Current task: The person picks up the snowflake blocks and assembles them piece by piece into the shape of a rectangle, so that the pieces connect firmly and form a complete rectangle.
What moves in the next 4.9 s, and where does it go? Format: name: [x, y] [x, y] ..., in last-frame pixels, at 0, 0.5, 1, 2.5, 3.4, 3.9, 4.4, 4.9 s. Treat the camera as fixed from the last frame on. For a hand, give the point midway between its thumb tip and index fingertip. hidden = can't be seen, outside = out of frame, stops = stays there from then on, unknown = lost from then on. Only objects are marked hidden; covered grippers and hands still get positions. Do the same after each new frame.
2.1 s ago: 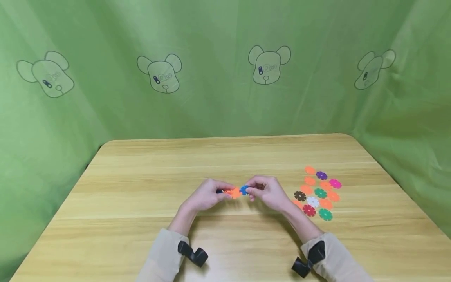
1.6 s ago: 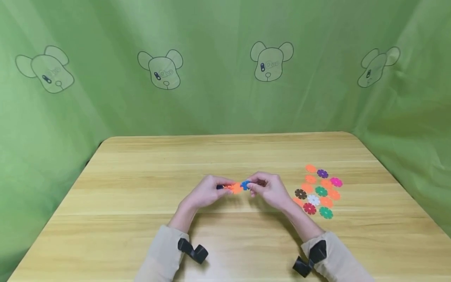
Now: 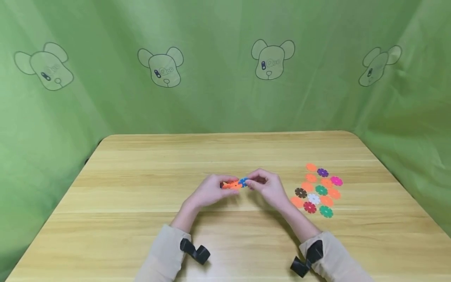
chain of joined snowflake blocks: [231, 185] [231, 184] [230, 184] [230, 185] [231, 186] [233, 187] [234, 189] [237, 192]
blue snowflake block: [243, 183] [243, 181] [242, 181] [242, 182] [244, 183] [245, 184] [246, 186] [249, 190]
light orange snowflake block: [311, 179] [311, 179] hidden [312, 178] [268, 180] [259, 183] [257, 186] [259, 188]
right hand: [257, 180] [272, 170] [305, 166] [323, 177] [278, 179] [269, 180] [268, 182] [268, 185]

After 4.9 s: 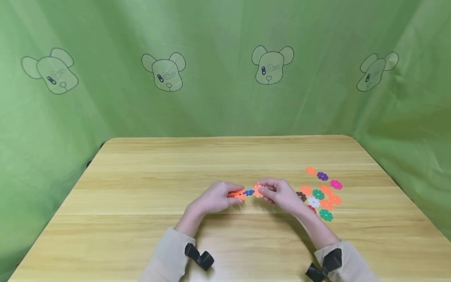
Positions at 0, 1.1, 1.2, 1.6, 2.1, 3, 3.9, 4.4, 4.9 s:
chain of joined snowflake blocks: [237, 194] [237, 197] [237, 196] [238, 194] [237, 198] [232, 210] stops
blue snowflake block: [249, 192] [248, 194] [248, 194] [247, 191] [244, 193] [240, 194] hidden hidden hidden
light orange snowflake block: [259, 190] [256, 193] [256, 192] [255, 189] [251, 189] [243, 187] [236, 183] stops
left hand: [254, 193] [254, 198] [253, 196] [254, 194] [256, 195] [254, 189] [249, 184] stops
right hand: [268, 187] [265, 191] [265, 190] [267, 186] [264, 187] [258, 183] [310, 179] [316, 186] [316, 190]

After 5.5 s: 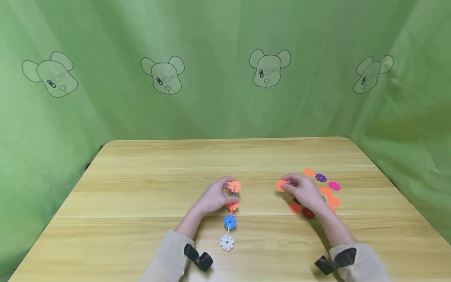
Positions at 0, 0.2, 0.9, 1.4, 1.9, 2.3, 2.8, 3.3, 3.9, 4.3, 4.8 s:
orange snowflake block: [281, 186] [271, 184] [246, 185] stops
right hand: [291, 181] [280, 181] [258, 184] [255, 187] [256, 188] [257, 186] [256, 185] [258, 184] [256, 186] [255, 187] [263, 182]

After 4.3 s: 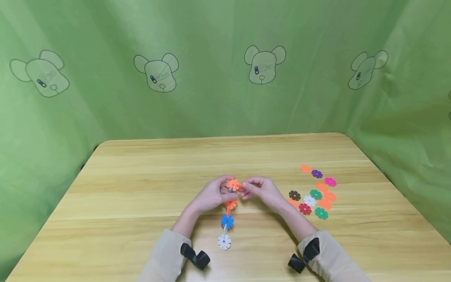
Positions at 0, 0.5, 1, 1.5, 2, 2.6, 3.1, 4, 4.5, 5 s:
brown snowflake block: [295, 195] [295, 195] [295, 195] [295, 195] [294, 193] [262, 186] [248, 180] stops
right hand: [252, 185] [259, 180] [293, 178] [302, 192] [303, 192] [272, 184] [257, 178] stops

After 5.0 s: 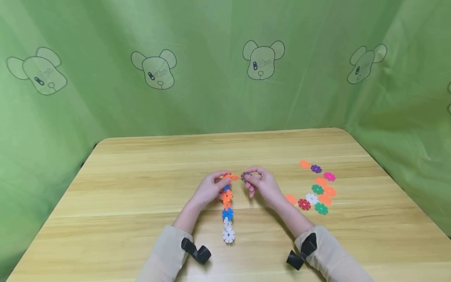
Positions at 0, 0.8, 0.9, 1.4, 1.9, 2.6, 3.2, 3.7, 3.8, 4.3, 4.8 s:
light orange snowflake block: [227, 177] [224, 178] [224, 178] [224, 179] [225, 179] [220, 182] [221, 184] [219, 183] stops
orange snowflake block: [234, 177] [232, 177] [232, 178] [231, 179] [231, 179] [227, 182] [227, 184] [225, 182] stops
brown snowflake block: [245, 177] [241, 175] [241, 176] [239, 179] [239, 180] [235, 182] [234, 183] [232, 182] stops
right hand: [255, 175] [251, 172] [250, 173] [249, 176] [249, 178] [247, 179] [249, 181] [286, 168] [296, 167] [336, 165] [337, 173]

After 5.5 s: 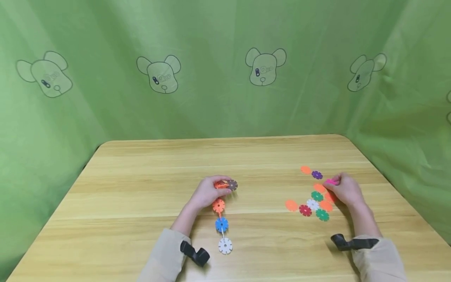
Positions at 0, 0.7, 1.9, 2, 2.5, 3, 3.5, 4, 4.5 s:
pink snowflake block: [331, 182] [261, 179] [241, 185] stops
right hand: [337, 182] [270, 178] [251, 186] [251, 186] [253, 184] [286, 171] [329, 168] [330, 175] [325, 173]

